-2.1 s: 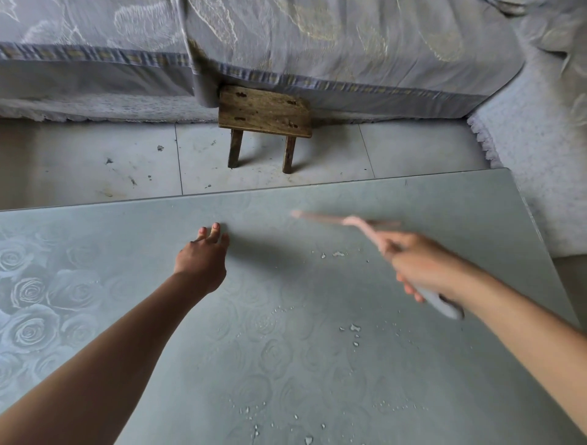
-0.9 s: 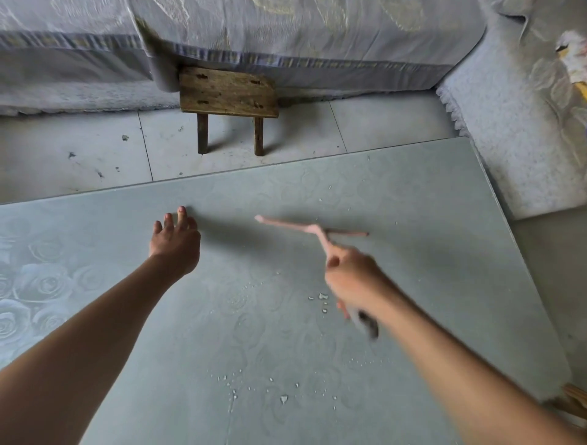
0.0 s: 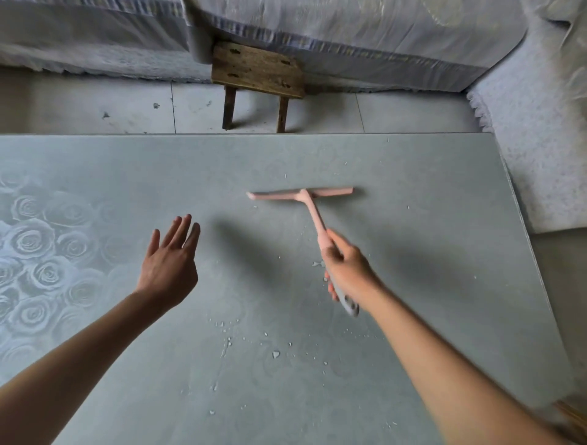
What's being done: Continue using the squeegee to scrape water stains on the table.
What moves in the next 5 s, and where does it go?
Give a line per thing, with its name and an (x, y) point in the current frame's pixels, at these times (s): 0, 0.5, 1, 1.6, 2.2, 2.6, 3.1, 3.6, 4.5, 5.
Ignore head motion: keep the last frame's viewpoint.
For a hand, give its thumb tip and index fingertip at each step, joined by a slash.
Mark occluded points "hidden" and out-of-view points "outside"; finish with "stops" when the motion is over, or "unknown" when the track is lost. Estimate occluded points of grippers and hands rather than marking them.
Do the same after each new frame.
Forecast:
pink squeegee: (311, 207) (307, 220) (347, 167) (363, 218) (383, 181) (405, 202) (404, 234) (427, 260) (374, 237) (340, 247)
left hand: (182, 256)/(192, 217) (279, 220)/(280, 194) (311, 163)/(320, 147) (330, 207)/(336, 201) (351, 167)/(360, 161) (367, 191)/(381, 187) (360, 225)/(379, 218) (385, 260)/(395, 247) (240, 284)/(214, 258) (222, 291)/(215, 262)
right hand: (326, 246)/(318, 228) (346, 262)/(340, 238) (372, 197)/(364, 183) (395, 257)/(385, 238) (404, 216)/(397, 202) (432, 246)/(424, 228) (415, 285)/(414, 265) (468, 313)/(463, 295) (409, 223)/(402, 225) (372, 214)/(366, 217)

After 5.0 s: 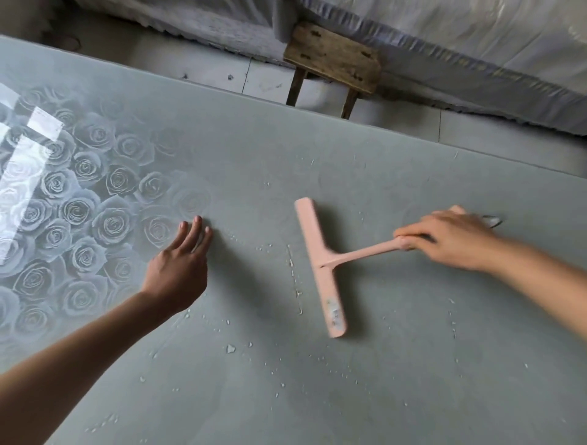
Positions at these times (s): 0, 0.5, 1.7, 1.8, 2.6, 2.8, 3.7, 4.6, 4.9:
pink squeegee: (347, 257) (310, 273) (182, 267) (220, 211) (297, 171) (344, 172) (334, 154) (284, 154) (220, 249)
left hand: (200, 258)/(207, 227) (184, 256)/(202, 217) (41, 319)/(72, 280) (37, 322)/(72, 282) (149, 234)/(158, 209) (216, 238)/(188, 195) (240, 247)/(195, 199) (142, 285)/(115, 246) (100, 321)/(69, 289)
right hand: (399, 230)/(390, 233) (347, 249)/(340, 247) (218, 211)/(223, 212) (246, 172)/(254, 175) (350, 148)/(354, 164) (405, 152)/(405, 169) (375, 130)/(368, 141) (321, 122)/(316, 131) (247, 206)/(245, 212)

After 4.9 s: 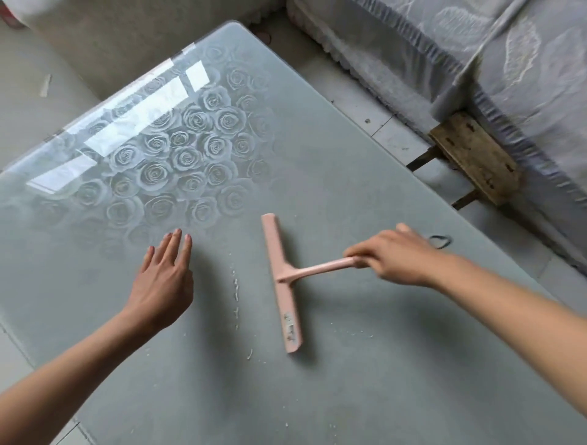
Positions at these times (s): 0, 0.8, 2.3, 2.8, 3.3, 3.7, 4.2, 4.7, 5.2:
pink squeegee: (306, 272) (330, 236) (147, 283) (75, 195) (99, 157) (39, 167) (78, 198) (71, 187) (146, 278)
left hand: (186, 268)/(181, 230) (117, 290)/(129, 249) (12, 306)/(33, 263) outside/(10, 229) (22, 242)/(43, 207) (22, 225)/(27, 189) (68, 209)/(78, 201) (59, 193)/(68, 183) (128, 286)/(137, 278)
right hand: (352, 253)/(344, 254) (371, 215)/(368, 217) (170, 246)/(182, 246) (108, 229)/(106, 204) (118, 179)/(125, 170) (58, 201)/(66, 193) (70, 230)/(75, 216) (61, 223)/(66, 198) (154, 335)/(153, 304)

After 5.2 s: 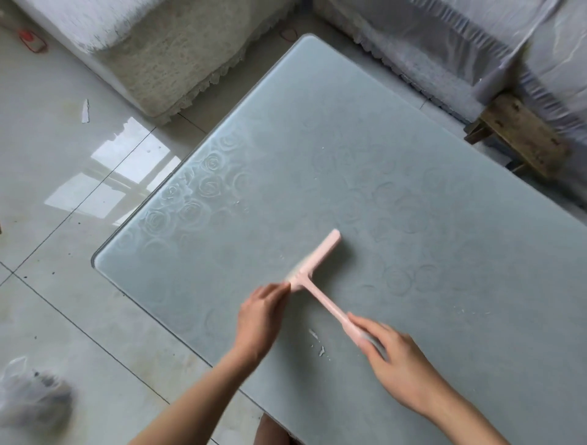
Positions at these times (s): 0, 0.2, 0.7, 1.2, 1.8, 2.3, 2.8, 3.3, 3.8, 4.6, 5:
pink squeegee: (315, 291) (329, 286) (362, 235) (401, 217) (443, 339) (487, 339) (554, 433) outside outside outside outside
left hand: (289, 299)/(291, 291) (301, 277)/(303, 273) (336, 230)/(335, 228) (374, 208)/(370, 202) (412, 318)/(415, 309) (437, 312)/(466, 306) (512, 415)/(517, 382) (496, 391)/(489, 351) (491, 390)/(477, 351) (483, 380)/(482, 351) (459, 373)/(472, 349)
right hand: (359, 338)/(344, 313) (376, 320)/(361, 293) (393, 280)/(383, 258) (441, 257)/(430, 238) (481, 416)/(478, 380) (513, 401)/(500, 378) outside outside outside outside outside

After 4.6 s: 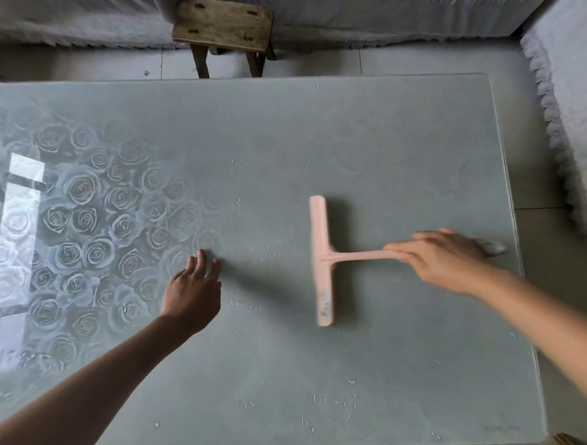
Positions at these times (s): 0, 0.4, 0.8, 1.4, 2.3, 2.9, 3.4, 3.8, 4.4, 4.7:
pink squeegee: (347, 256) (344, 242) (239, 256) (184, 276) (94, 331) (67, 351) (236, 273) (402, 209) (484, 166) (486, 149)
left hand: (217, 281)/(216, 254) (172, 296)/(190, 263) (117, 326)/(108, 287) (57, 395)/(48, 360) outside/(40, 442) outside/(14, 401) (97, 350)/(101, 317) (255, 274)/(228, 251) (329, 223)/(270, 191) (329, 223)/(269, 193)
right hand: (386, 248)/(372, 244) (374, 223)/(362, 224) (277, 228)/(272, 229) (209, 256)/(211, 251) (116, 304)/(119, 299) (84, 335)/(101, 320) (288, 277)/(275, 255) (467, 208)/(435, 192) (549, 171)/(526, 157) (555, 162)/(531, 146)

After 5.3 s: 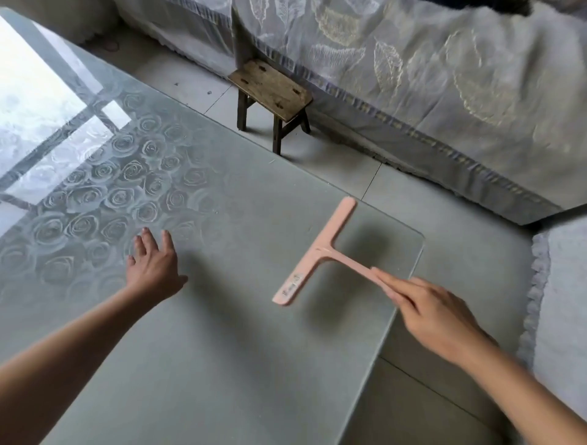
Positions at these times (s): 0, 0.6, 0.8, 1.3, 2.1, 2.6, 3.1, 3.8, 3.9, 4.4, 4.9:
pink squeegee: (341, 258) (312, 250) (373, 271) (308, 211) (240, 190) (220, 185) (178, 178) (69, 211) (32, 220) (12, 226) (8, 227)
left hand: (193, 275)/(162, 225) (249, 304)/(216, 263) (250, 312)/(218, 264) (247, 310)/(214, 261) (209, 282)/(140, 275) (182, 276)/(111, 295) (137, 293)/(54, 323) (133, 286)/(36, 338) (134, 288)/(37, 338) (135, 287)/(41, 340) (127, 294)/(43, 332)
right hand: (388, 286)/(369, 261) (353, 265)/(332, 245) (422, 299)/(398, 270) (352, 236)/(329, 214) (276, 196)/(247, 183) (262, 178)/(230, 176) (215, 168)/(183, 167) (118, 199)/(83, 204) (77, 212)/(45, 217) (64, 215)/(27, 218) (72, 223)/(47, 219)

